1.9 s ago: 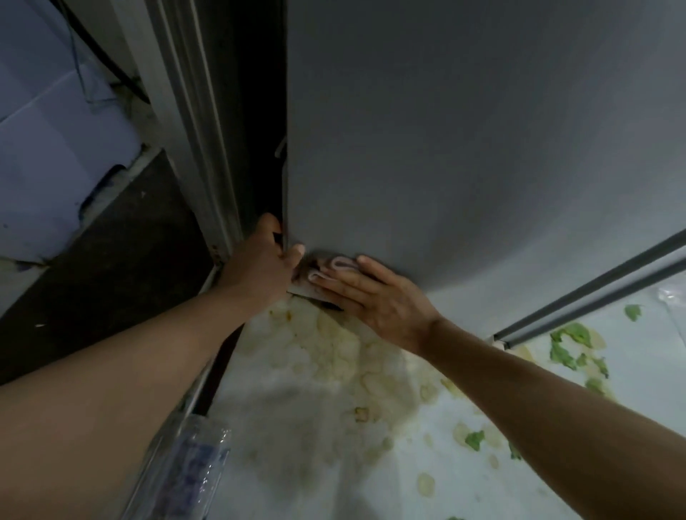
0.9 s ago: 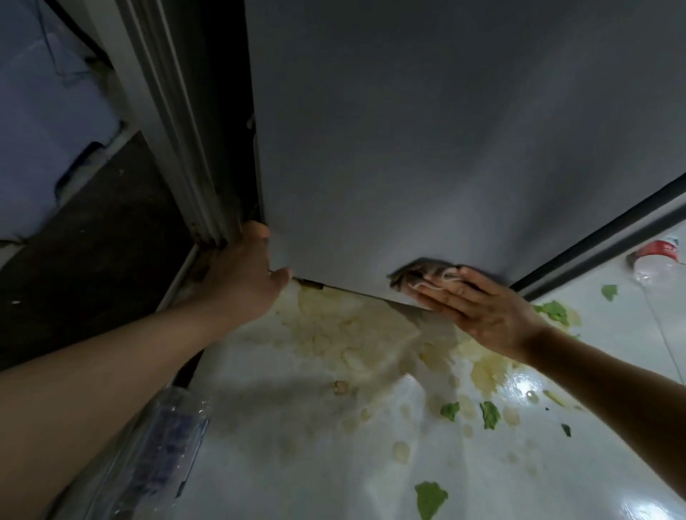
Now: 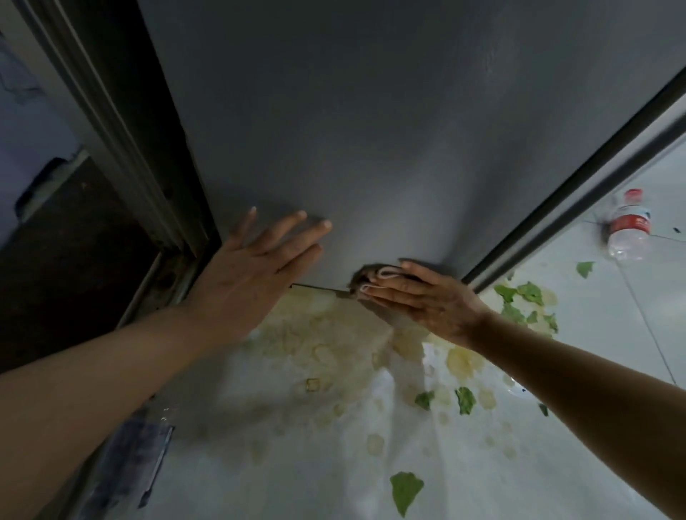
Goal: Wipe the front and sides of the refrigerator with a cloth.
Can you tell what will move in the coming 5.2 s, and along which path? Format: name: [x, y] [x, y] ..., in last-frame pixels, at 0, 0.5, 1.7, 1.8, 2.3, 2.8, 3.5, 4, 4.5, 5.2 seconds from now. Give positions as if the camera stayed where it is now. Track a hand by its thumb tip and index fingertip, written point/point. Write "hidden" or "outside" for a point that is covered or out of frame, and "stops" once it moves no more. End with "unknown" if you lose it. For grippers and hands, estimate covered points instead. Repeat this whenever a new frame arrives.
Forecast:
brown cloth: [374, 280] [449, 212] [472, 271] [463, 275] [430, 306] [492, 324] [474, 304] [613, 198] outside hidden
left hand: [262, 279]/[307, 240] [271, 264]/[309, 233] [340, 262]/[366, 241] [336, 262]/[367, 244] [339, 271]/[371, 248] [376, 268]/[395, 250] [378, 251]/[425, 228] [478, 172]/[598, 94] outside unknown
right hand: [429, 287]/[376, 300] [484, 244]/[439, 223] [472, 263]/[507, 269] [463, 275]/[494, 274] [443, 299]/[458, 304] [485, 317]/[496, 318] [457, 296]/[488, 293] [582, 186]/[650, 179] outside unknown

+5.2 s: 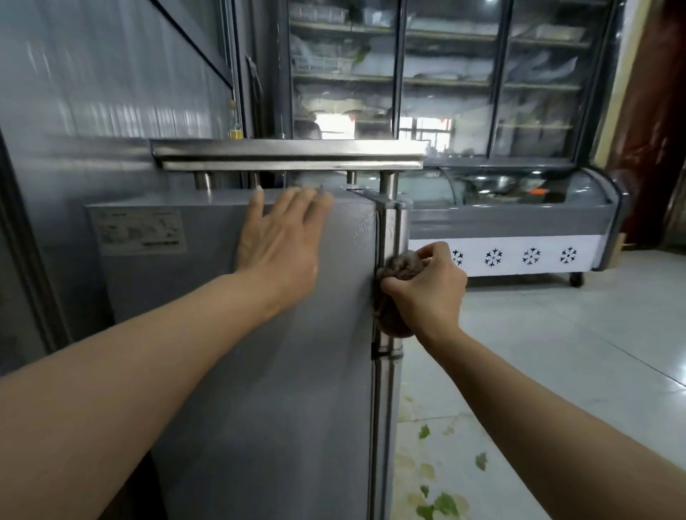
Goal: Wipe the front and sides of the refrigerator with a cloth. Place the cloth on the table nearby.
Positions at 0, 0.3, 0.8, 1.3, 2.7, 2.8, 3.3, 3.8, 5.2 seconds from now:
brown cloth: [396, 289] [398, 232] [401, 222] [402, 185] [372, 55] [365, 63] [357, 91] [378, 21] hidden
left hand: [311, 249]/[327, 187] [316, 245]/[325, 196] [321, 216]/[315, 202] [303, 225]/[314, 199] [316, 90]/[318, 90] [312, 93]/[314, 94] [312, 108]/[315, 104] [320, 43]/[317, 48] outside
right hand: [384, 275]/[416, 256] [390, 218]/[418, 195] [393, 207]/[403, 199] [410, 222]/[395, 200] [382, 86]/[373, 76] [372, 88]/[366, 76] [365, 123]/[362, 111] [373, 59]/[361, 58] outside

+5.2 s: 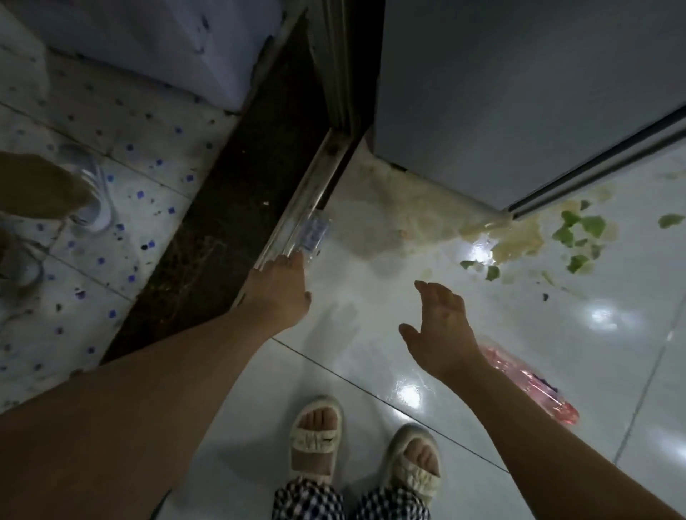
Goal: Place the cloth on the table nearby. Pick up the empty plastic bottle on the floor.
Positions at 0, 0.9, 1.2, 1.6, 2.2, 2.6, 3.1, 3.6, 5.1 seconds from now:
clear bottle with blue label: [312, 235] [373, 275] [446, 313] [473, 325] outside outside outside outside outside
pink plastic bottle: [530, 384] [530, 384] [530, 384] [541, 392] outside outside outside outside outside
left hand: [310, 289]/[298, 259] [369, 298]/[358, 276] [440, 337]/[430, 307] [471, 348]/[462, 315] outside outside outside outside outside
right hand: [401, 323]/[419, 278] [444, 353]/[466, 328] [511, 401]/[536, 369] [538, 401]/[560, 378] outside outside outside outside outside

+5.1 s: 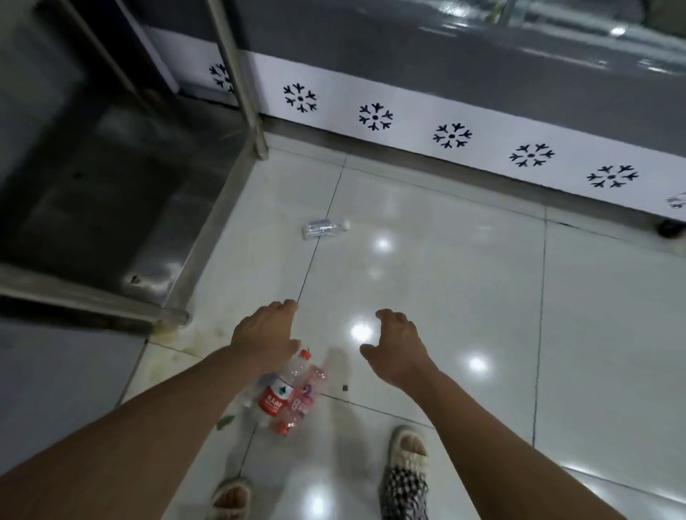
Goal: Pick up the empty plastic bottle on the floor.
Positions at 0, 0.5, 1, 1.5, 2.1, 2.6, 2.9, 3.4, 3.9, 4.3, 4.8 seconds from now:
pink plastic bottle: [301, 400] [301, 400] [301, 400] [301, 400] [301, 400] [301, 400] [301, 400] [305, 402] [308, 417] [242, 434] [73, 426]
clear bottle with blue label: [324, 228] [324, 228] [324, 228] [324, 228] [321, 240] [299, 309] [293, 340] [289, 347] [285, 351] [223, 353] [33, 253]
left hand: [301, 335]/[298, 300] [362, 284]/[346, 259] [301, 245]/[285, 236] [311, 255]/[294, 252] [313, 293]/[298, 293] [311, 360]/[293, 363] [323, 391]/[306, 405] [310, 381]/[312, 404] [319, 395]/[313, 422] [279, 416]/[244, 458] [163, 399]/[1, 518]
right hand: [366, 342]/[378, 310] [427, 277]/[426, 253] [359, 218]/[351, 205] [336, 219]/[323, 207] [336, 235]/[318, 228] [309, 304]/[287, 295] [306, 335]/[283, 329] [300, 343]/[278, 339] [296, 346]/[273, 341] [242, 347]/[201, 338] [105, 250]/outside

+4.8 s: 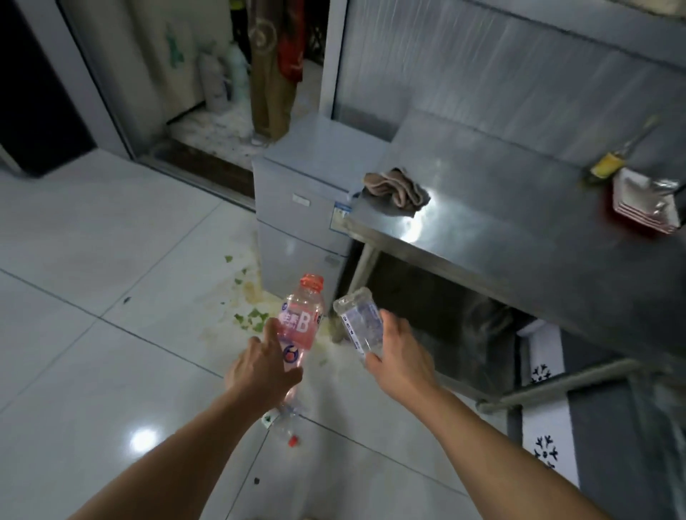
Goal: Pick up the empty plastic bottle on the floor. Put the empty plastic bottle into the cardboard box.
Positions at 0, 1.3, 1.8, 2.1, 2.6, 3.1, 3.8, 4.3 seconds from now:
pink plastic bottle: [297, 330] outside hidden hidden hidden hidden hidden hidden
left hand: [300, 366]/[276, 320] outside unknown

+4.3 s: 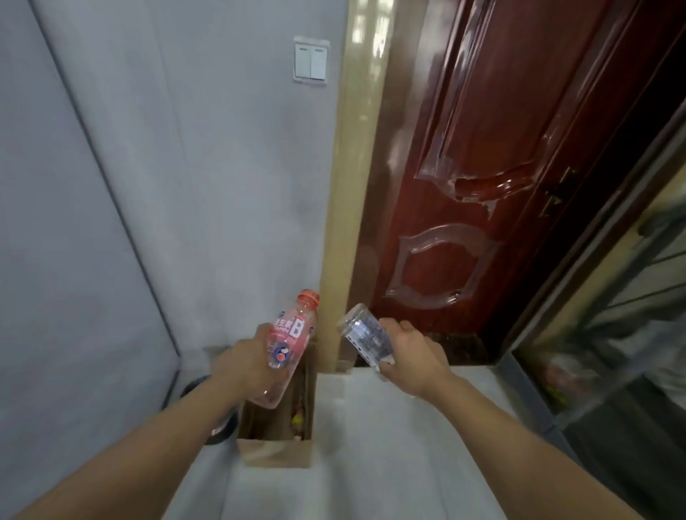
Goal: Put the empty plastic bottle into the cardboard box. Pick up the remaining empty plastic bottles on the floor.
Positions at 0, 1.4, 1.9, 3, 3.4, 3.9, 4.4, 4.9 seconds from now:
pink plastic bottle: [285, 345] [277, 353] [281, 395] [280, 422] [280, 422] hidden hidden hidden
clear bottle with blue label: [367, 338] [287, 318] [287, 363] [287, 391] [287, 391] hidden hidden hidden
left hand: [294, 366]/[274, 327] [292, 344]/[266, 361] [289, 387]/[272, 403] [276, 380]/[262, 387] [260, 361]/[234, 366] [274, 380]/[232, 390] outside unknown
right hand: [378, 357]/[380, 324] [296, 317]/[284, 312] [289, 365]/[286, 360] [285, 362]/[269, 363] [272, 327]/[249, 331] [266, 324]/[243, 334] [261, 475]/[206, 502] outside

